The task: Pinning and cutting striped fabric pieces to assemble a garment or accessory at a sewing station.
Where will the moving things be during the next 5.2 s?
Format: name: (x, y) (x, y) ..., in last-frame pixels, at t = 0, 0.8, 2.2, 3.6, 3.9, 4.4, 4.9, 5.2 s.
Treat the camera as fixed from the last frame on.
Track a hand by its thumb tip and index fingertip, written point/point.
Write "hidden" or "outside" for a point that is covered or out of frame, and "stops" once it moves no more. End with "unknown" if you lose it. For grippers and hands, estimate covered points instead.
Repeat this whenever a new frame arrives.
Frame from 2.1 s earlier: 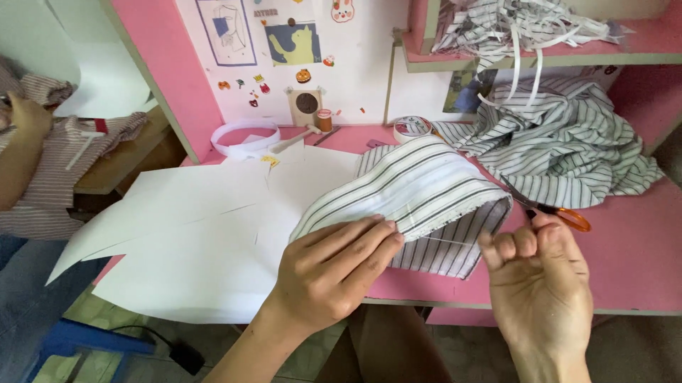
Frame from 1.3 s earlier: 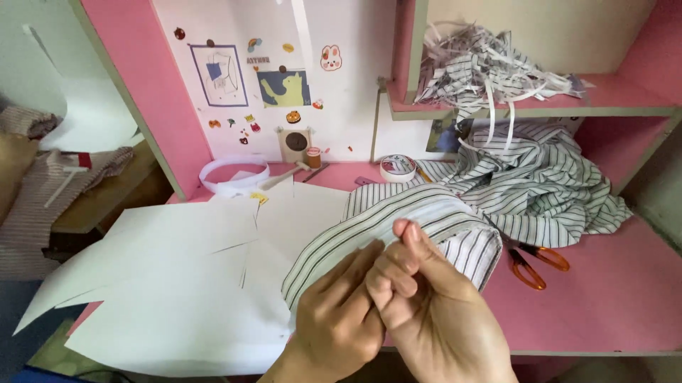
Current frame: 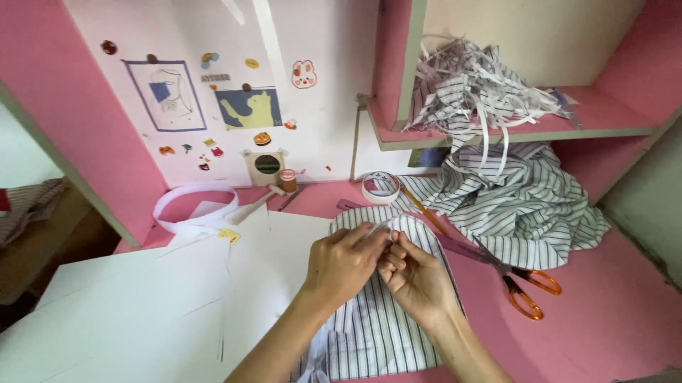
striped fabric pouch with zipper: (384, 298) (384, 298) (401, 307) stops
orange-handled scissors: (509, 273) (508, 273) (478, 282) (465, 273) stops
sewing needle: (391, 229) (340, 209) hidden hidden hidden hidden hidden hidden
left hand: (381, 238)/(386, 229) (339, 208)/(348, 208) (399, 290)/(403, 287) (397, 292)/(408, 286) stops
right hand: (403, 237)/(395, 236) (512, 293)/(511, 274) (502, 292)/(475, 274) (498, 283)/(457, 263) (498, 283)/(456, 262) (493, 281)/(459, 262) (503, 279)/(460, 263) (505, 278)/(460, 261)

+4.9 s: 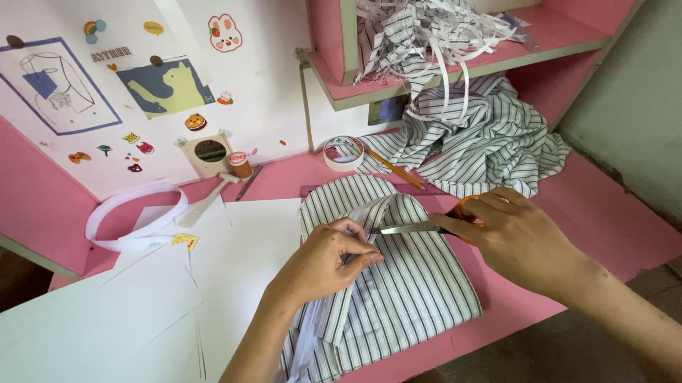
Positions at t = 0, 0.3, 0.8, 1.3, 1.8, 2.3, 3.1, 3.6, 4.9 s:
striped fabric pouch with zipper: (384, 279) (384, 278) (385, 277) (386, 275) (387, 273) (373, 256) (366, 265) stops
orange-handled scissors: (445, 224) (445, 224) (446, 223) (476, 210) (486, 226) stops
sewing needle: hidden hidden hidden hidden hidden (295, 177) (325, 114) (323, 109) (336, 128)
left hand: (378, 264)/(383, 258) (378, 265)/(383, 256) (379, 263)/(385, 260) (377, 263)/(382, 259) (356, 237)/(362, 239) (290, 188)/(302, 193) (300, 113)/(310, 112) (319, 130)/(331, 120) (304, 141)/(303, 157)
right hand: (480, 224)/(434, 217) (481, 223)/(434, 214) (483, 222)/(433, 215) (490, 215)/(474, 200) (379, 219)/(365, 206) (341, 188)/(333, 190) (342, 141)/(333, 143) (346, 134)/(328, 142) (356, 142)/(340, 149)

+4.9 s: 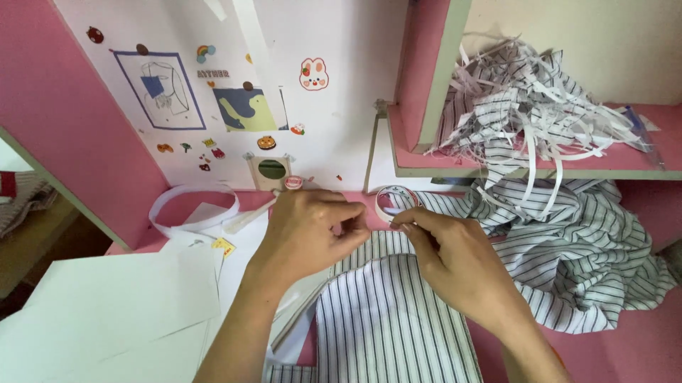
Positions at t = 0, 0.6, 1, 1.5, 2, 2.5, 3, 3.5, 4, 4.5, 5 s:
striped fabric pouch with zipper: (389, 314) (389, 314) (389, 314) (389, 314) (389, 314) (389, 314) (389, 314) outside outside outside (317, 372)
sewing needle: (390, 223) (339, 286) outside (480, 370) hidden hidden hidden outside stops
left hand: (356, 215)/(349, 232) (323, 295)/(324, 305) outside outside (611, 133)/(596, 140) (581, 47)/(632, 34) (452, 248)/(462, 238) (309, 320)/(325, 300) (173, 291)/(178, 267) (244, 354)/(248, 325) (253, 345)/(244, 322)
right hand: (410, 230)/(391, 230) (354, 289)/(334, 295) outside (493, 368)/(472, 365) (583, 365)/(569, 350) (582, 350)/(594, 323) (616, 376)/(633, 354) (456, 347)/(454, 313) (513, 310)/(517, 301) outside/(415, 336) outside/(398, 364)

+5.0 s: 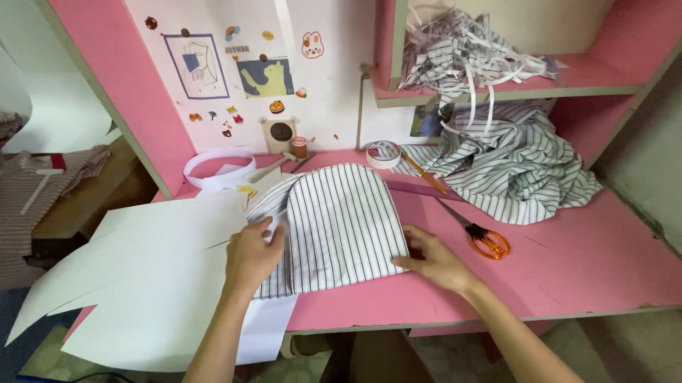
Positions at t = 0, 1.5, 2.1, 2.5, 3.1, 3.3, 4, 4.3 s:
striped fabric pouch with zipper: (332, 229) (377, 259) (371, 259) (371, 263) (378, 263) (381, 270) (391, 253) (376, 247)
left hand: (283, 228)/(273, 220) (400, 281)/(415, 263) (436, 259)/(433, 240) (422, 243)/(425, 235) (436, 244)/(445, 221) (438, 239)/(452, 235) (488, 314)/(504, 266) (466, 293)/(481, 246)
right hand: (395, 266)/(390, 230) (423, 236)/(428, 199) (443, 230)/(439, 219) (462, 229)/(454, 229) (475, 274)/(478, 203) (497, 277)/(493, 218) (498, 237)/(479, 193) (464, 215)/(438, 174)

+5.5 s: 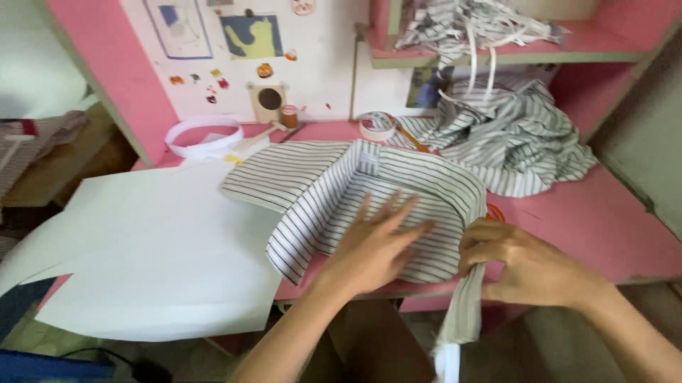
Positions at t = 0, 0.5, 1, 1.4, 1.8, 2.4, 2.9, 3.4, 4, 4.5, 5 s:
striped fabric pouch with zipper: (362, 207) (361, 209) (349, 188) (383, 207) (381, 202) (380, 181) (356, 166) (345, 190) (374, 233) (327, 165) (332, 188)
left hand: (411, 259)/(438, 225) (272, 244)/(277, 225) (276, 159)/(268, 123) (331, 242)/(354, 244) (366, 257)/(360, 250) (364, 189)/(371, 170) (311, 189)/(329, 191) (284, 205)/(306, 170) (321, 235)/(318, 190) (250, 98)/(244, 132) (323, 224)/(339, 175)
right hand: (459, 296)/(460, 277) (412, 277)/(428, 263) (413, 272)/(444, 204) (418, 267)/(498, 195) (410, 262)/(476, 188) (393, 144)/(436, 35) (450, 123)/(450, 134) (390, 71)/(392, 63) (434, 179)/(411, 154) (460, 196)/(463, 186) (533, 205)/(530, 202)

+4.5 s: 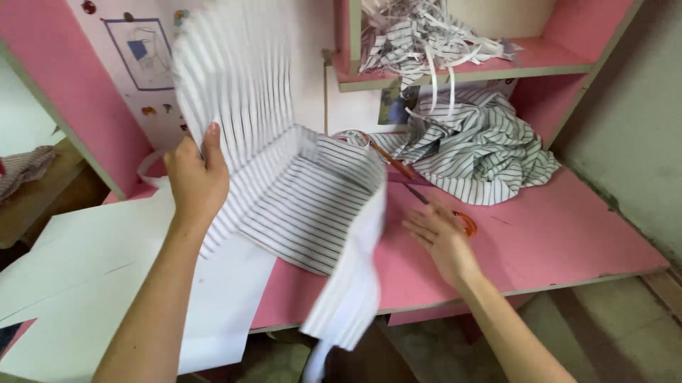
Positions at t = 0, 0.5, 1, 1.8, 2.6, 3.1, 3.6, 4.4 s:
striped fabric pouch with zipper: (298, 186) (305, 209) (307, 203) (259, 184) stops
white thread spool with yellow ends: hidden hidden hidden hidden (346, 148) (333, 170) (327, 165) (329, 172)
left hand: (212, 128)/(210, 161) (295, 247)/(307, 197) (312, 211)/(311, 164) (283, 143)/(281, 129) (310, 149)/(317, 141) (327, 165)/(335, 154) (317, 166)/(326, 154) (315, 172)/(322, 164)
right hand: (427, 209)/(431, 198) (500, 211)/(498, 209) (509, 214)/(515, 214) (369, 165)/(358, 172) (349, 147)/(340, 148) (342, 158)/(331, 171) (338, 163)/(331, 163) (387, 139)/(384, 139)

